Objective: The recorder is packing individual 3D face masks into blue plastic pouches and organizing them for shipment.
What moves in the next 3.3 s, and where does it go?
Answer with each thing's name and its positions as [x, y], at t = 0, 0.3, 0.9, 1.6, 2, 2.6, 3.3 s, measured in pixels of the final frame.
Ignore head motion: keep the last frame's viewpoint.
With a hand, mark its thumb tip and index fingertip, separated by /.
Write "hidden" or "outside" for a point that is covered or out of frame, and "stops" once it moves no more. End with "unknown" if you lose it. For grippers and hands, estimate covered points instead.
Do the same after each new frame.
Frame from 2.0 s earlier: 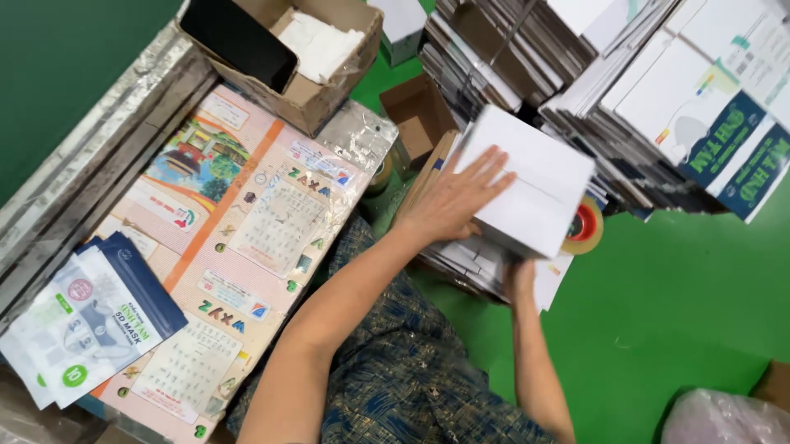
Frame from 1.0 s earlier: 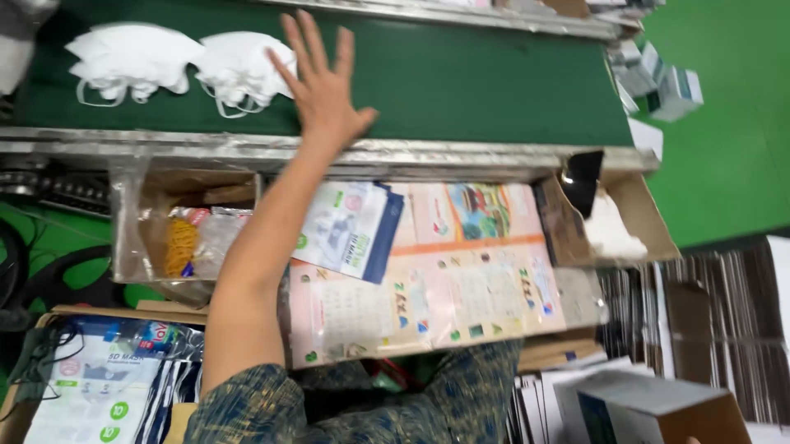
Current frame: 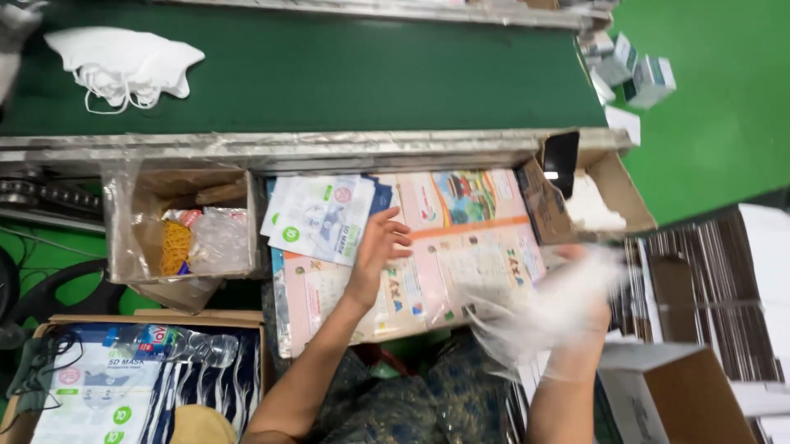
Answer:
stack of white masks: [549, 311] [514, 246] [460, 291] [485, 254] [440, 248] [461, 262] hidden
blue and white mask pouch: [327, 220] [327, 220] [327, 220] [327, 220] [358, 227] [430, 245] [467, 289]
left hand: [403, 248]/[405, 215] [474, 289]/[468, 241] [457, 296]/[448, 235] [390, 229]/[380, 218] [395, 243]/[394, 237] [470, 270]/[464, 228] [479, 292]/[477, 268]
right hand: [517, 267]/[525, 230] [528, 252]/[544, 239] [462, 292]/[466, 261] [460, 272]/[472, 249] [428, 267]/[432, 246] [470, 278]/[467, 261] [494, 298]/[488, 288]

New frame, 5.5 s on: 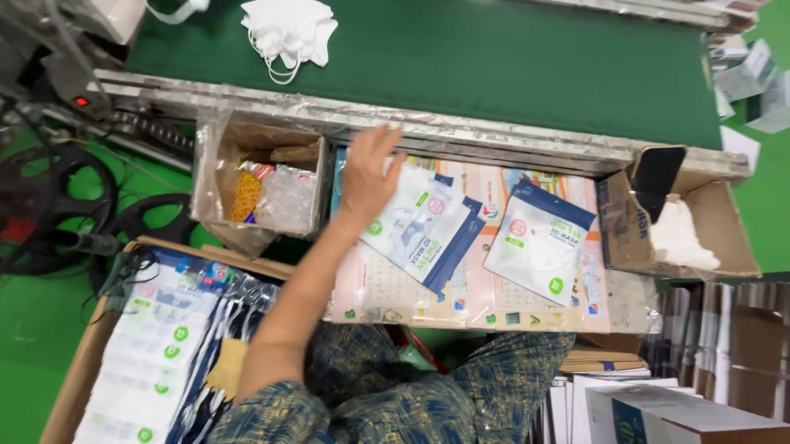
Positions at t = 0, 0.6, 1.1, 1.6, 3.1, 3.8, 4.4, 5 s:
stack of white masks: [290, 27] outside [462, 100] [641, 399] [553, 284] [522, 266] [560, 300] hidden
blue and white mask pouch: [426, 232] [426, 232] [426, 232] [426, 232] [415, 217] [419, 213] [501, 263] [514, 308]
left hand: [401, 154]/[400, 125] [353, 32]/outside [425, 123]/[431, 107] [441, 249]/[447, 226] [455, 235]/[451, 224] [456, 235]/[454, 234] [530, 300]/[542, 260] [530, 311]/[540, 288]

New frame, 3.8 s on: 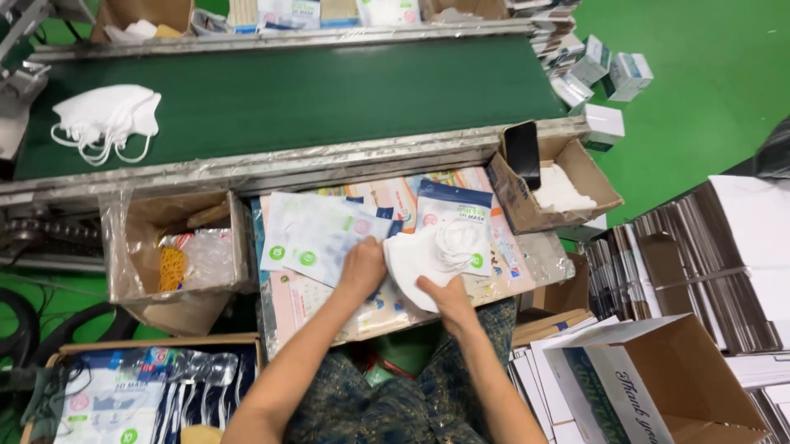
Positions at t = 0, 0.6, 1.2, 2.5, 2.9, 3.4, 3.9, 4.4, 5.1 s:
stack of white masks: [438, 257] [468, 270] hidden hidden hidden hidden hidden hidden hidden
stack of white masks: [109, 117] [109, 117] [109, 117] [229, 91] [399, 253] [427, 262] [406, 298] [458, 260] [404, 237]
blue and white mask pouch: [346, 244] [433, 260] [447, 289] [409, 208] stops
blue and white mask pouch: hidden [340, 241] [340, 241] [340, 241] [340, 241] [340, 241] [340, 241] [340, 243] [354, 254]
left hand: [385, 254]/[383, 253] [452, 282]/[450, 245] [454, 291]/[457, 269] [249, 109]/[247, 108] [392, 238]/[395, 217] [427, 306]/[422, 263] [408, 315]/[406, 284] [390, 235]/[375, 229] [362, 238]/[364, 226]
right hand: [418, 279]/[423, 259] [461, 294]/[456, 281] [460, 308]/[456, 295] [447, 226]/[463, 202] [440, 241]/[436, 206] [456, 270]/[470, 252] [414, 307]/[427, 260] [443, 280]/[459, 260] [389, 256]/[400, 238]

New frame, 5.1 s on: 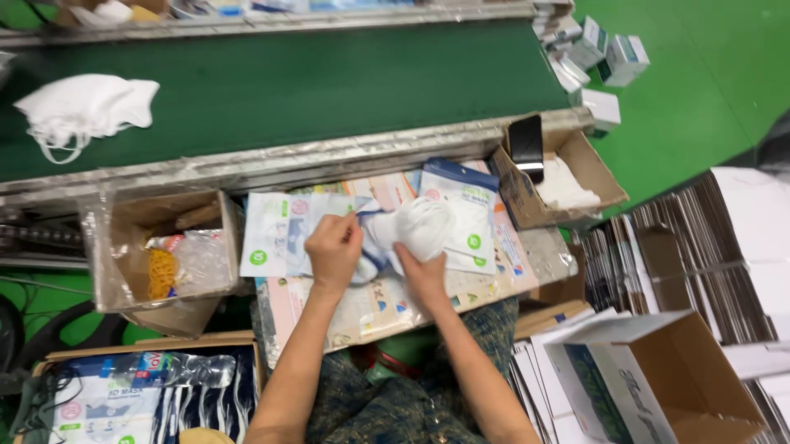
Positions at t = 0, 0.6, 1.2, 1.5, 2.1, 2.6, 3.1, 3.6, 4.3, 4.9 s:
stack of white masks: [413, 231] [413, 262] hidden hidden hidden hidden hidden hidden hidden hidden
stack of white masks: [89, 109] [89, 109] [89, 109] [89, 109] [194, 87] [378, 192] [470, 296] [381, 306] [407, 319] [413, 269]
blue and white mask pouch: [358, 247] [414, 271] [424, 269] [430, 247] [458, 197] [451, 207] stops
left hand: [366, 230]/[368, 218] [422, 275]/[410, 216] [432, 256]/[432, 250] [427, 218]/[426, 226] [265, 106]/[198, 66] [377, 194]/[380, 165] [366, 260]/[368, 226] [403, 297]/[399, 269] [400, 323]/[410, 305] [342, 229]/[339, 226]
right hand: [394, 248]/[405, 229] [430, 278]/[430, 268] [446, 259]/[452, 253] [456, 255]/[491, 217] [469, 211]/[498, 181] [464, 204]/[472, 164] [451, 246]/[459, 214] [428, 282]/[463, 236] [398, 299]/[398, 254] [410, 276]/[422, 251]

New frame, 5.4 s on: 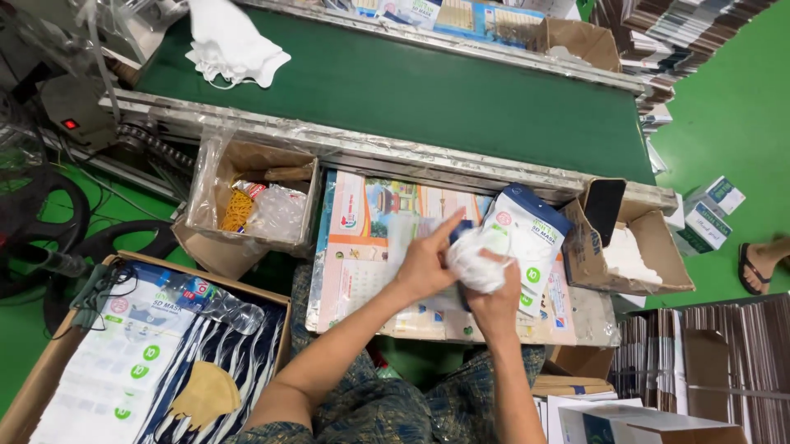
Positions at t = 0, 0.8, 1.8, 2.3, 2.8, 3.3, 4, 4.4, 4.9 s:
blue and white mask pouch: [426, 253] [463, 307] [516, 235] [517, 241] [517, 241] [517, 241] [517, 241] [517, 241] [503, 240]
bundle of blue and white pouches: hidden hidden [110, 352] [130, 348] [111, 358] [70, 395] [362, 322] [434, 327] [385, 232]
left hand: [460, 261]/[461, 215] [483, 307]/[490, 280] [178, 336]/[178, 330] [176, 343]/[178, 338] [151, 346]/[151, 347] [82, 388]/[80, 394] [350, 326]/[347, 271] [417, 308]/[427, 271] [367, 235]/[355, 228]
right hand: [468, 273]/[480, 255] [489, 320]/[483, 311] [570, 239]/[575, 236] [533, 258]/[548, 236] [534, 266]/[546, 249] [518, 269]/[523, 256] [368, 338]/[376, 321] [580, 250]/[579, 254] [555, 258]/[563, 258]

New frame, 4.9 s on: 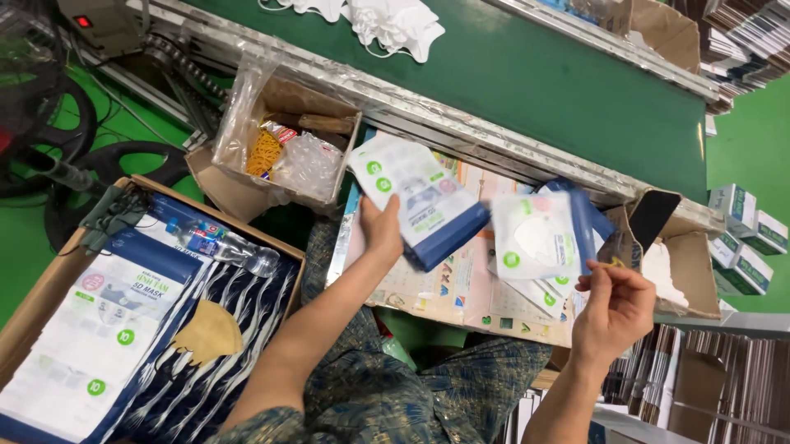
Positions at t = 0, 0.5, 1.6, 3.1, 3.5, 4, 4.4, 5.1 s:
stack of white masks: [395, 25] [395, 25] [488, 48] [477, 284] [474, 288] [474, 323] [527, 303] [512, 252]
blue and white mask pouch: [541, 234] [539, 244] [572, 236] [550, 245] stops
bundle of blue and white pouches: [417, 200] [444, 176] stops
blue and white mask pouch: hidden [427, 186] [427, 186] [427, 186] [427, 186] [427, 186] [427, 186] [489, 212]
left hand: [397, 199]/[385, 189] [351, 256]/[338, 233] [501, 63]/[512, 41] [478, 295]/[492, 256] [488, 306]/[505, 248] [488, 329]/[524, 295] [473, 206]/[472, 206] [509, 234]/[516, 229]
right hand: [603, 269]/[612, 270] [321, 194]/[313, 171] [516, 254]/[535, 222] [506, 298]/[563, 270] [490, 294]/[511, 267] [486, 298]/[511, 265] [512, 300]/[530, 286] [507, 257]/[521, 242]

